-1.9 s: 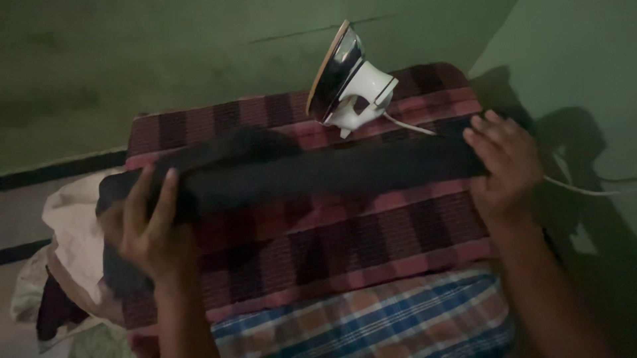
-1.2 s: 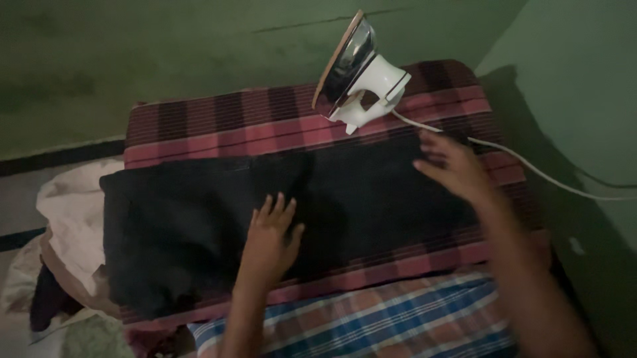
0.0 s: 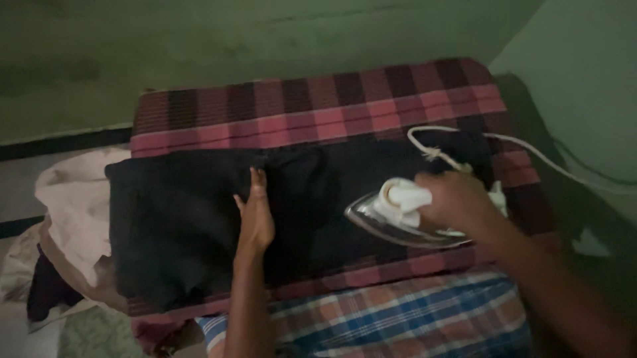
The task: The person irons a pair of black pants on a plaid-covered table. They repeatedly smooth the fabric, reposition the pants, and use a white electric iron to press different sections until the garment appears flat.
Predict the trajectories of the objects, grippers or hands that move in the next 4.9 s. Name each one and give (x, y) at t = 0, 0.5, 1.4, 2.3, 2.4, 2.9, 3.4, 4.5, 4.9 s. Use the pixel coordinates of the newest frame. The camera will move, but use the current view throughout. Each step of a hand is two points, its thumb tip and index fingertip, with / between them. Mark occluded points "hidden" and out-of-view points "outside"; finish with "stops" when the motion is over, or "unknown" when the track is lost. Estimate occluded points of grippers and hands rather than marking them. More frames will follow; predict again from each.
white electric iron: (416, 212) (429, 205) (417, 199) (361, 194) (366, 208) (429, 220) (423, 173) (408, 68) (408, 81)
left hand: (255, 187)/(252, 166) (262, 186)/(255, 167) (269, 187)/(256, 167) (260, 187)/(239, 160) (257, 185)/(237, 159) (281, 188)/(251, 159) (345, 209)/(307, 179) stops
right hand: (416, 206)/(422, 190) (436, 206)/(422, 182) (417, 192)/(418, 174) (366, 194)/(354, 174) (371, 209)/(357, 191) (441, 229)/(426, 194) (433, 155)/(440, 136) (427, 80)/(437, 75) (418, 106)/(424, 97)

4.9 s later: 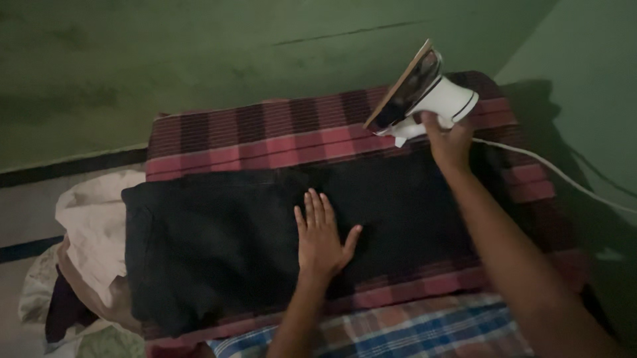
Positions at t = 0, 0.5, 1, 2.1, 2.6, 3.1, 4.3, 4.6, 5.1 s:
white electric iron: (420, 97) (424, 98) (424, 98) (424, 98) (424, 98) (424, 98) (424, 98) (420, 93) (385, 189)
black pants: (314, 231) (314, 231) (314, 231) (292, 224) (346, 220) (334, 232) (342, 241) stops
left hand: (359, 225)/(319, 194) (354, 224)/(318, 196) (384, 283)/(367, 232) (354, 239)/(367, 206) (348, 263)/(356, 228) (363, 269)/(366, 241) (268, 224)/(252, 202) (174, 222)/(191, 197) (151, 233)/(175, 200)
right hand: (429, 119)/(434, 110) (463, 185)/(498, 157) (474, 186)/(490, 163) (437, 224)/(440, 201) (543, 209)/(558, 192) (454, 255)/(442, 207) (474, 155)/(493, 129) (428, 113)/(432, 103) (405, 173)/(400, 132)

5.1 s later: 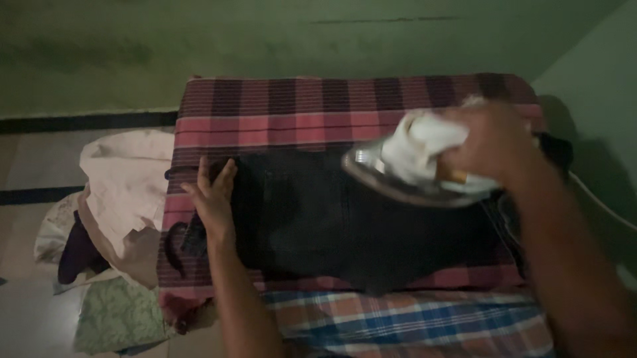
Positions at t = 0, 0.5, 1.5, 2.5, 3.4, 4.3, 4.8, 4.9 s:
white electric iron: (423, 161) (403, 202) (416, 199) (422, 178) (392, 226) (408, 222) (370, 215) (358, 223)
left hand: (182, 183)/(203, 158) (180, 181)/(205, 154) (184, 177)/(209, 153) (189, 176)/(214, 151) (187, 173)/(212, 149) (190, 171)/(214, 146) (174, 184)/(192, 152) (160, 193)/(171, 162)
right hand: (435, 156)/(436, 115) (400, 198)/(408, 184) (414, 192)/(422, 177) (419, 158)/(423, 144) (411, 225)/(397, 213) (432, 224)/(410, 205) (378, 203)/(377, 184) (373, 216)/(364, 199)

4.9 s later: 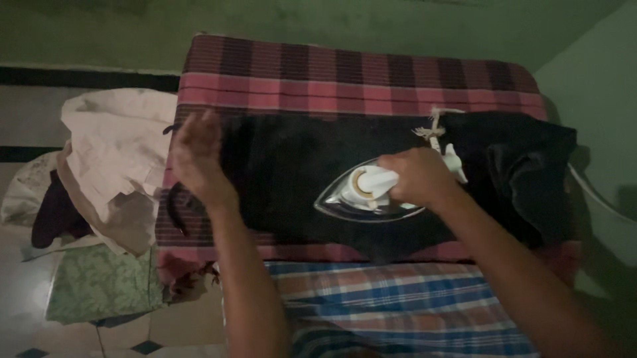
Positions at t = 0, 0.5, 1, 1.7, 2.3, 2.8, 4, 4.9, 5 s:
white electric iron: (380, 187) (359, 174) (349, 171) (301, 138) (336, 184) (426, 198) (335, 134) (399, 148) (401, 147)
left hand: (182, 142)/(192, 113) (221, 133)/(199, 111) (189, 130)/(228, 112) (142, 148)/(191, 105) (157, 143)/(225, 103) (216, 129)/(244, 109) (230, 134)/(235, 103) (311, 144)/(277, 119) (311, 146)/(278, 122)
right hand: (388, 187)/(380, 170) (363, 174)/(356, 154) (349, 161)/(348, 151) (304, 131)/(304, 118) (341, 190)/(323, 176) (440, 212)/(419, 193) (334, 125)/(332, 111) (391, 140)/(397, 122) (395, 137)/(400, 121)

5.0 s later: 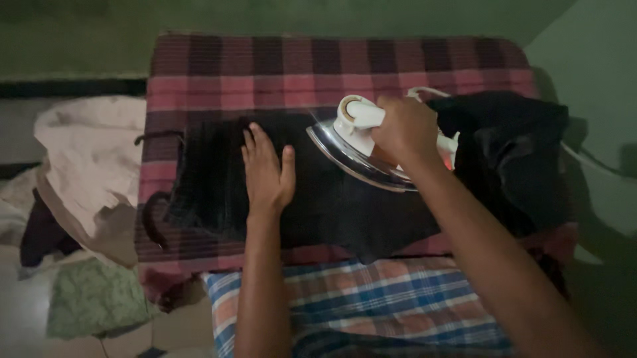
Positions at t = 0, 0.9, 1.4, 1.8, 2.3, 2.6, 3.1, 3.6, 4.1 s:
white electric iron: (378, 145) (391, 28) (402, 42) (410, 35) (410, 35) (410, 35) (410, 35) (410, 35) (408, 25)
black pants: (363, 186) (363, 186) (363, 186) (363, 186) (370, 188) (372, 196) (408, 111) (387, 168) (389, 168)
left hand: (290, 148)/(255, 125) (301, 155)/(262, 132) (302, 154)/(261, 131) (294, 160)/(265, 132) (281, 161)/(283, 119) (258, 164)/(255, 130) (243, 114)/(252, 117) (270, 242)/(267, 201) (243, 156)/(211, 138)
right hand: (376, 132)/(380, 115) (412, 48)/(418, 41) (422, 63)/(442, 61) (409, 93)/(424, 77) (433, 154)/(433, 128) (473, 167)/(473, 146) (555, 150)/(563, 142) (478, 203)/(467, 166) (415, 45)/(416, 38)

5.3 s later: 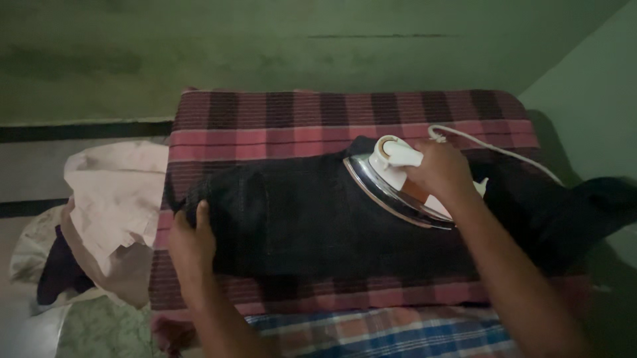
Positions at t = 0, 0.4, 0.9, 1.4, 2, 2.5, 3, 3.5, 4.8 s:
white electric iron: (406, 183) (384, 205) (346, 206) (325, 209) (294, 210) (276, 187) (321, 238) (371, 225) (324, 191)
black pants: (388, 221) (381, 216) (384, 218) (383, 218) (377, 213) (373, 211) (368, 207) (376, 211) (376, 211)
left hand: (203, 202)/(185, 211) (203, 199)/(192, 215) (203, 198)/(199, 211) (199, 203)/(200, 211) (199, 207)/(197, 223) (190, 204)/(183, 209) (191, 209)/(182, 222) (266, 181)/(253, 159) (142, 211)/(176, 167)
right hand: (405, 166)/(414, 146) (397, 206)/(394, 192) (351, 195)/(354, 189) (337, 202)/(337, 189) (310, 203)/(307, 192) (283, 181)/(284, 169) (349, 242)/(339, 232) (385, 218)/(379, 198) (334, 181)/(327, 170)

